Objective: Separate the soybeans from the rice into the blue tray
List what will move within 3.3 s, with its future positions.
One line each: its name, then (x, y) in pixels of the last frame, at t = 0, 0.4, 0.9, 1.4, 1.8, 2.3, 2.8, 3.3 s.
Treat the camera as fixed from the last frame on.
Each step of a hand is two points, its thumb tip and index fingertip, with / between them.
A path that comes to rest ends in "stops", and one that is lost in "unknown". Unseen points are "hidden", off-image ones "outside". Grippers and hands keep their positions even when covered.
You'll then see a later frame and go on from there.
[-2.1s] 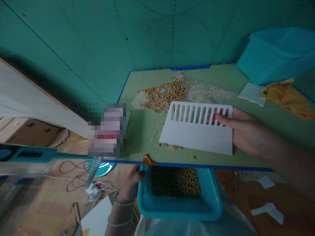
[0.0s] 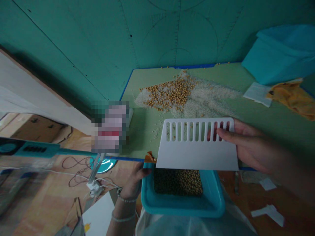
white slotted plastic scraper: (198, 144) (205, 137) (203, 136) (196, 136) (208, 114) (201, 126) (214, 130) (221, 133)
right hand: (210, 130)/(211, 127) (217, 124)/(218, 119) (215, 125)/(217, 122) (208, 121)/(208, 116) (220, 104)/(222, 97) (212, 113)/(215, 111) (226, 117)/(226, 111) (232, 120)/(233, 115)

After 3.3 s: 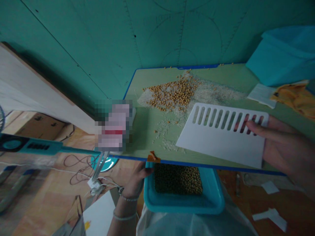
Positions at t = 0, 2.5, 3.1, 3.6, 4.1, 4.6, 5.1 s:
white slotted plastic scraper: (224, 134) (278, 172) (257, 118) (259, 128) (260, 128) (258, 130) (255, 134)
blue tray with soybeans: (183, 186) (194, 186) stops
left hand: (152, 169)/(154, 158) (163, 166)/(164, 156) (160, 170)/(162, 157) (161, 168)/(163, 154) (161, 168)/(164, 157) stops
right hand: (237, 121)/(237, 116) (313, 159)/(312, 149) (280, 107)/(285, 101) (283, 119)/(288, 112) (282, 120)/(287, 112) (281, 121)/(284, 115) (278, 124)/(279, 116)

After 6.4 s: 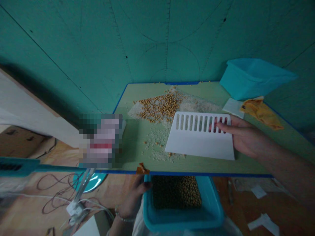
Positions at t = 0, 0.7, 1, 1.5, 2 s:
white slotted plastic scraper: (202, 135) (201, 146) (201, 150) (200, 152) (191, 126)
right hand: (210, 123)/(214, 122) (210, 134)/(211, 131) (210, 138)/(212, 135) (209, 140)/(211, 136) (201, 117)/(205, 114)

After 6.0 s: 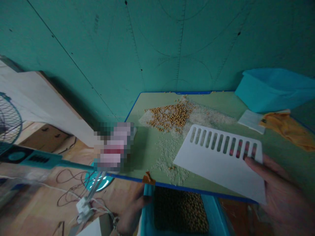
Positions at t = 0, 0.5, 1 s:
right hand: (236, 160)/(231, 143) (236, 153)/(235, 147) (233, 158)/(233, 148)

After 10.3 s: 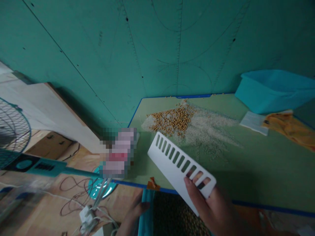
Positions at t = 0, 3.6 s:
white slotted plastic scraper: (180, 170) (208, 117)
right hand: (185, 181)/(181, 187) (230, 113)/(220, 119)

